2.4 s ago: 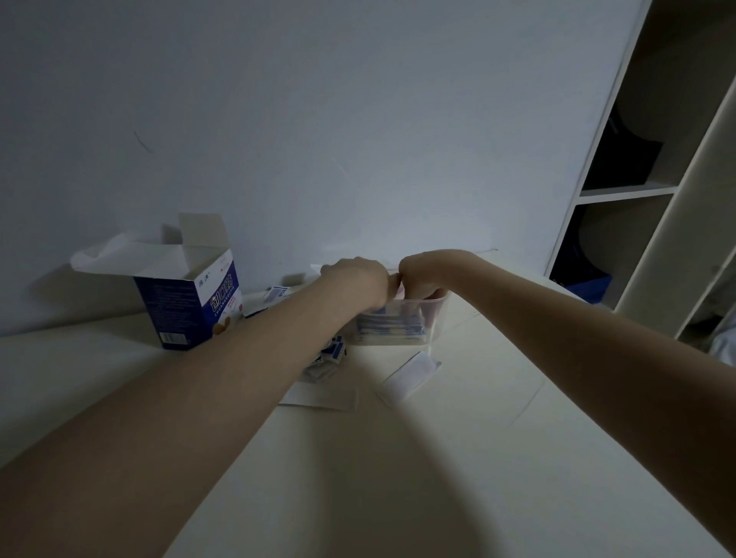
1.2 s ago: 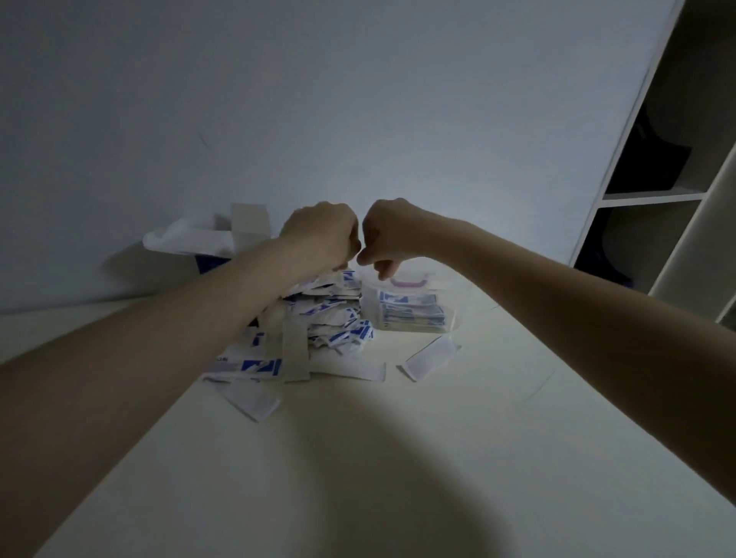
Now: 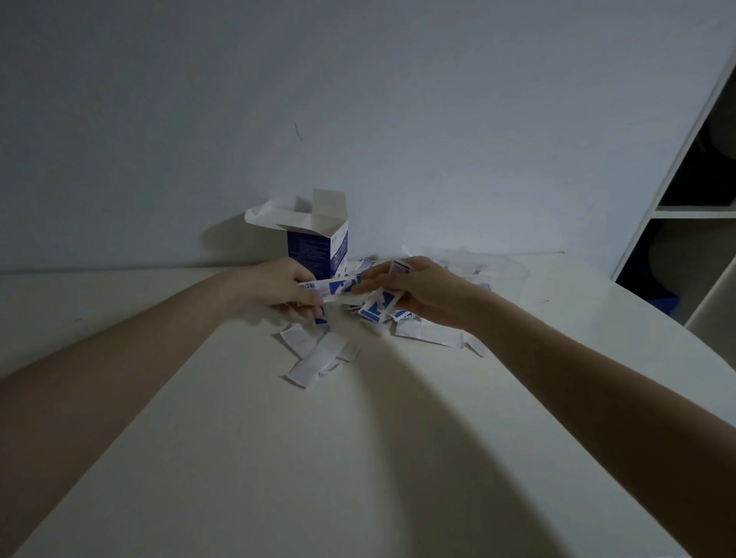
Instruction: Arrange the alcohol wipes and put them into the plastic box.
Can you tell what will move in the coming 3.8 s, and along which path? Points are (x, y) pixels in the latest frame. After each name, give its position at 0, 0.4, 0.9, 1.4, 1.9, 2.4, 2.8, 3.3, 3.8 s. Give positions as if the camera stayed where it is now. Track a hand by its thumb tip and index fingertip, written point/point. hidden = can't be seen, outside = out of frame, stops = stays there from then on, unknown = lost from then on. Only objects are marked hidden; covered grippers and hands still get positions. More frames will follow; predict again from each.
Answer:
bunch of blue and white alcohol wipe packets: (389, 290) (356, 286) (359, 271) (363, 330) (392, 282) (376, 275) (361, 309) (389, 285) (375, 263)
left hand: (323, 300)/(323, 306) (354, 285)/(359, 296) (376, 289)/(382, 288) (329, 366)/(325, 340) (334, 316)/(346, 312) (342, 301)/(359, 301) (335, 321)/(345, 324) (316, 291)/(324, 283) (371, 291)/(375, 279)
right hand: (375, 283)/(362, 285) (375, 275)/(387, 271) (357, 267)/(350, 270) (365, 329)/(366, 318) (392, 282)/(385, 283) (372, 272)/(367, 280) (355, 308)/(364, 309) (390, 289)/(377, 276) (367, 276)/(364, 275)

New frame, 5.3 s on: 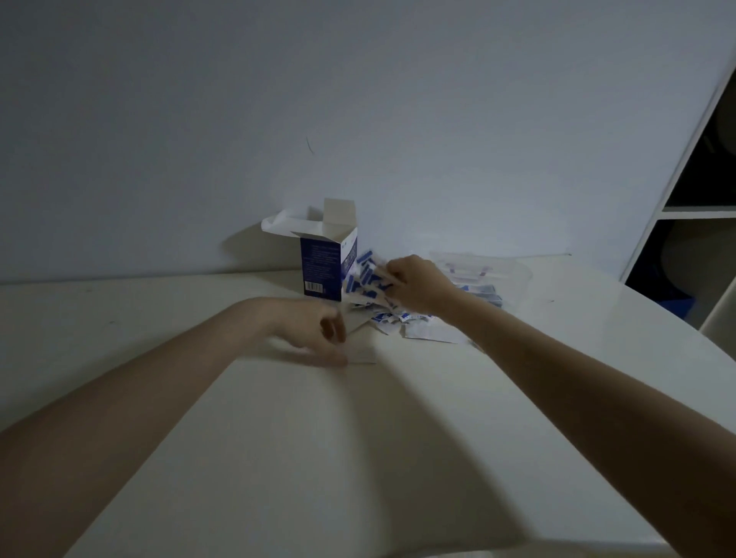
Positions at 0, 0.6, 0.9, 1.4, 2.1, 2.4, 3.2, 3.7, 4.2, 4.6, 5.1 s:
bunch of blue and white alcohol wipe packets: (370, 278) (387, 302) (408, 295) (389, 287) (400, 339) (399, 337) (475, 268) (483, 286) (471, 287) stops
left hand: (347, 358)/(343, 340) (341, 340)/(339, 337) (376, 297)/(363, 302) (368, 294)/(379, 289) (376, 349)/(365, 344) (364, 335)/(368, 322) (444, 261)/(445, 257) (473, 256)/(453, 275) (462, 247)/(452, 255) (433, 333)/(437, 324) (416, 330)/(424, 316)
right hand: (392, 288)/(387, 293) (394, 311)/(394, 319) (406, 301)/(392, 302) (390, 301)/(385, 301) (427, 343)/(426, 344) (419, 336)/(415, 339) (501, 268)/(496, 262) (504, 290)/(508, 272) (477, 288)/(473, 297) (483, 349)/(469, 334) (472, 352)/(464, 336)

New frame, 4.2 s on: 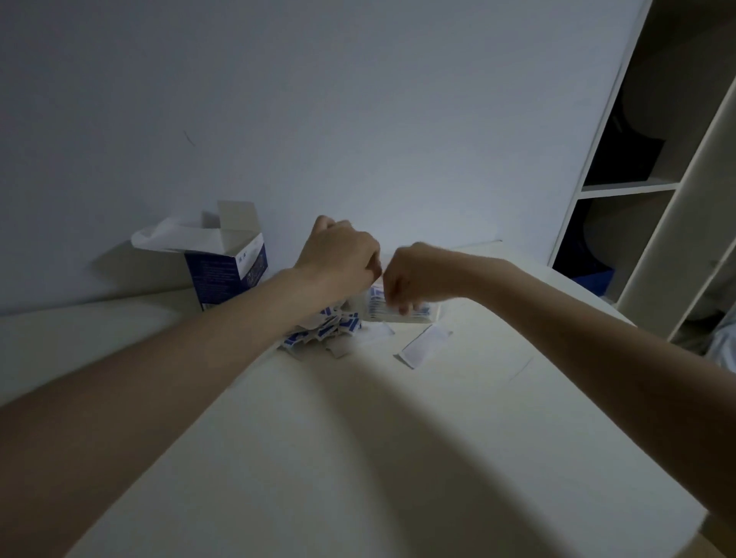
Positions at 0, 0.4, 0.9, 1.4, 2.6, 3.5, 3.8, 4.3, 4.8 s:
bunch of blue and white alcohol wipe packets: hidden hidden hidden hidden (334, 283) (368, 306) (370, 297) (339, 305) (361, 299)
white alcohol wipe packet: (423, 345) (415, 358) (428, 352) (372, 293) hidden hidden hidden hidden hidden
left hand: (378, 249)/(371, 258) (355, 351)/(361, 337) (336, 349)/(346, 330) (350, 337)/(339, 326) (326, 298)/(327, 310) (322, 311)/(326, 309) (310, 247)/(310, 243) (307, 277)/(310, 276) (302, 304)/(301, 303)
right hand: (399, 295)/(396, 304) (411, 361)/(397, 344) (398, 368)/(391, 348) (373, 278)/(376, 307) (313, 282)/(326, 277) (372, 315)/(373, 326) (357, 278)/(360, 291) (318, 290)/(323, 293) (347, 287)/(345, 281)

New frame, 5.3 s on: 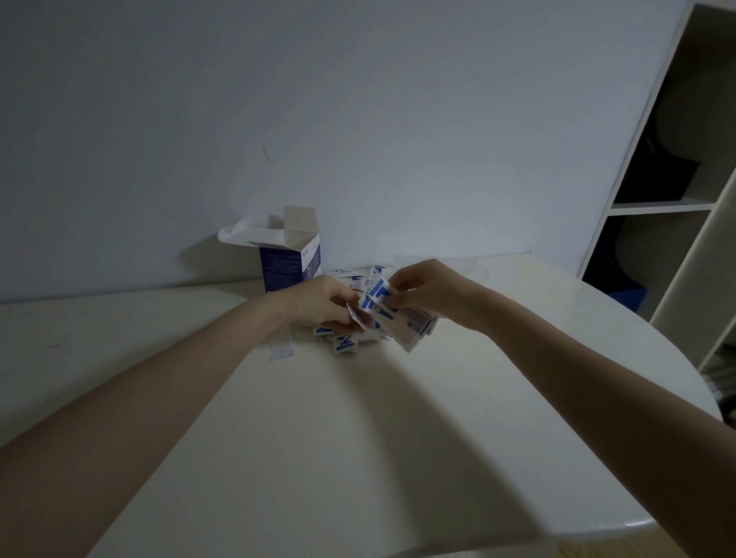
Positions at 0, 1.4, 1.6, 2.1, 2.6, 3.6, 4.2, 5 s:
bunch of blue and white alcohol wipe packets: (396, 313) (386, 305) (418, 274) (403, 299) (426, 333) (431, 270) (443, 290) (443, 292)
left hand: (359, 321)/(375, 319) (356, 289)/(366, 273) (352, 269)/(344, 268) (380, 312)/(376, 296) (404, 334)/(402, 336) (403, 251)/(403, 254) (455, 277)/(432, 286) (436, 280)/(426, 276)
right hand: (384, 299)/(381, 300) (373, 304)/(372, 295) (406, 266)/(401, 266) (412, 295)/(407, 286) (451, 347)/(445, 334) (454, 268)/(456, 259) (455, 278)/(458, 276) (447, 286)/(462, 277)

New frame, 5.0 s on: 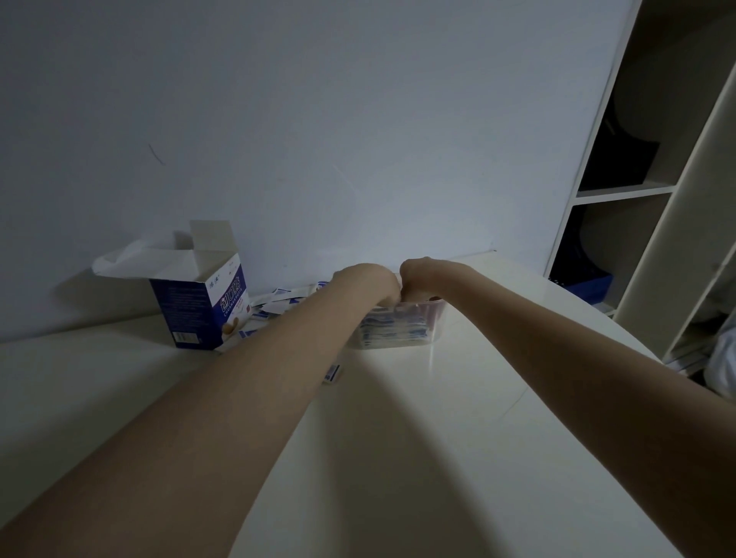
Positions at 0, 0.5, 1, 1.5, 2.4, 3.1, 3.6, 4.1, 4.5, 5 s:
bunch of blue and white alcohol wipe packets: hidden hidden hidden (274, 367) (283, 342) (288, 351) (253, 328) (300, 352) (270, 357) (267, 337)
left hand: (385, 301)/(375, 295) (366, 248)/(360, 247) (247, 391)/(257, 363) (247, 384)/(253, 374) (234, 383)/(255, 359) (189, 321)/(184, 327) (207, 310)/(225, 305) (249, 372)/(226, 375) (193, 370)/(189, 380) (224, 355)/(216, 353)
right hand: (400, 304)/(415, 294) (377, 254)/(386, 266) (258, 367)/(275, 350) (264, 376)/(298, 350) (309, 324)/(283, 318) (283, 330)/(285, 332) (247, 305)/(250, 308) (298, 347)/(285, 319) (291, 363)/(306, 373) (249, 331)/(251, 340)

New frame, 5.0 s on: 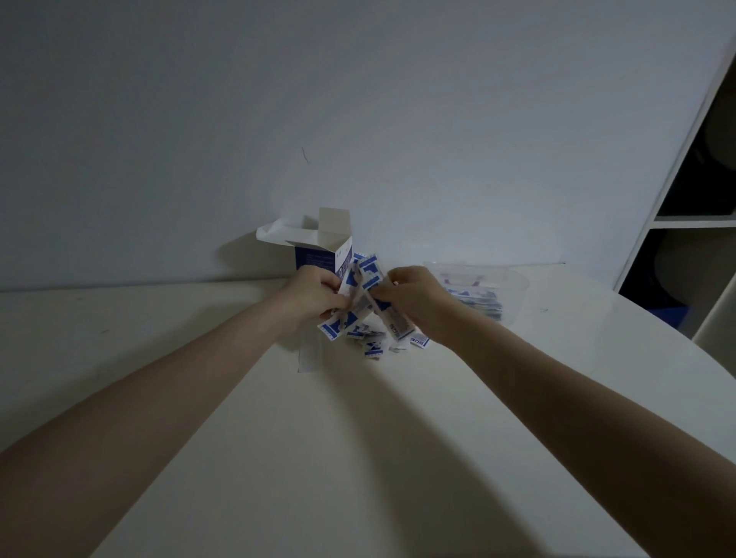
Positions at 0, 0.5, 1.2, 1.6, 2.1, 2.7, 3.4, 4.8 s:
bunch of blue and white alcohol wipe packets: (383, 297) (396, 300) (385, 341) (389, 327) (406, 323) (425, 306) (432, 351) (475, 281)
left hand: (349, 306)/(344, 304) (363, 301)/(364, 308) (370, 334)/(362, 347) (388, 337)/(386, 333) (373, 320)/(362, 327) (360, 305)/(369, 309) (419, 362)/(420, 341) (447, 274)/(447, 267)
right hand: (371, 290)/(371, 298) (382, 296)/(384, 300) (382, 357)/(377, 347) (392, 326)/(392, 316) (394, 324)/(414, 327) (415, 297)/(413, 303) (439, 360)/(434, 346) (501, 282)/(500, 273)

